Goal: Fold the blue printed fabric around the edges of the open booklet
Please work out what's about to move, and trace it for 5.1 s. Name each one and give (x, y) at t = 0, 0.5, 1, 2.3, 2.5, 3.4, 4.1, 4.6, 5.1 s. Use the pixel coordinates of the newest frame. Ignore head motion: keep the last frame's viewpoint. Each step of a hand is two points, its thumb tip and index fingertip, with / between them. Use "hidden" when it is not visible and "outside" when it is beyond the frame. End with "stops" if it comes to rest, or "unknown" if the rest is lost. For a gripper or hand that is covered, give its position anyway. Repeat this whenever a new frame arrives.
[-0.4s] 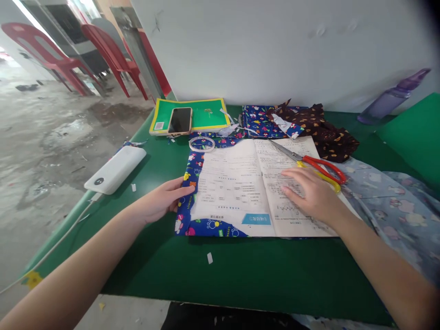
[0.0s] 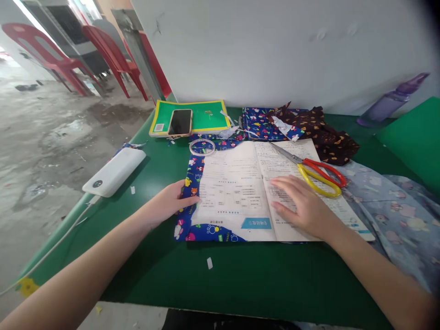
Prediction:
left hand: (202, 198)/(204, 186) (197, 191)/(198, 178) (198, 204)/(206, 197) (193, 224)/(181, 216) (189, 243)/(182, 237) (171, 236)/(168, 239) (187, 236)/(174, 240) (183, 234)/(171, 245) (181, 232)/(170, 246)
right hand: (275, 205)/(269, 183) (243, 294)/(221, 253) (241, 284)/(222, 243) (214, 255)/(206, 249) (214, 265)/(203, 254) (211, 269)/(196, 243) (234, 246)/(233, 229) (232, 235)/(237, 238) (223, 249)/(211, 247)

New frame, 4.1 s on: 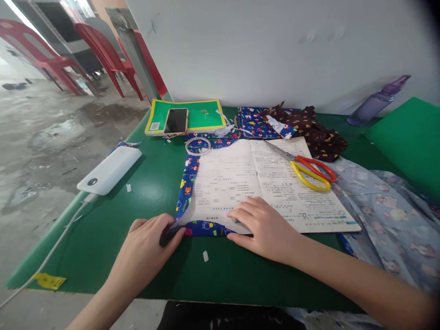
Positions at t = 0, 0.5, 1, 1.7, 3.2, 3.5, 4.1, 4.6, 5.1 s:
left hand: (183, 231)/(171, 234) (179, 229)/(167, 240) (177, 227)/(166, 240) (180, 232)/(171, 236) (178, 245)/(185, 238) (177, 246)/(184, 237) (195, 243)/(196, 206) (194, 239)/(191, 199) (181, 152)/(179, 136)
right hand: (228, 238)/(227, 222) (226, 228)/(232, 231) (218, 240)/(206, 239) (195, 276)/(185, 232) (200, 267)/(194, 249) (199, 266)/(194, 246) (202, 283)/(196, 252) (251, 232)/(238, 210) (313, 170)/(306, 165)

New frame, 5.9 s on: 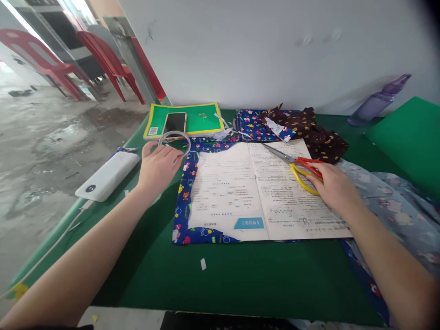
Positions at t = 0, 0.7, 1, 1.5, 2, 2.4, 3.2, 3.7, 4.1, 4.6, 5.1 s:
blue printed fabric: (184, 193) (184, 193) (184, 193) (183, 189) (182, 190) (178, 189) (173, 188) (173, 190) (172, 188) (171, 189) (174, 192)
red and yellow scissors: (298, 166) (296, 169) (295, 170) (292, 167) (301, 163) (329, 159) (330, 165) stops
thin white tape roll: (175, 144) (164, 162) stops
left hand: (181, 158)/(184, 157) (182, 174)/(185, 170) (184, 169)/(186, 169) (187, 169)/(188, 166) (194, 177)/(195, 175) (190, 177)/(190, 174) (183, 172)/(185, 172) (187, 176)/(187, 175) (183, 171)/(184, 172) (186, 179)/(186, 175) (188, 178)/(187, 173)
right hand: (309, 174)/(307, 165) (302, 181)/(309, 169) (298, 182)/(308, 176) (297, 179)/(301, 170) (305, 175)/(311, 168) (330, 169)/(339, 164) (308, 177)/(314, 177) (303, 174)/(312, 178) (316, 171)/(315, 166) (316, 177)/(310, 172) (314, 179)/(311, 172)

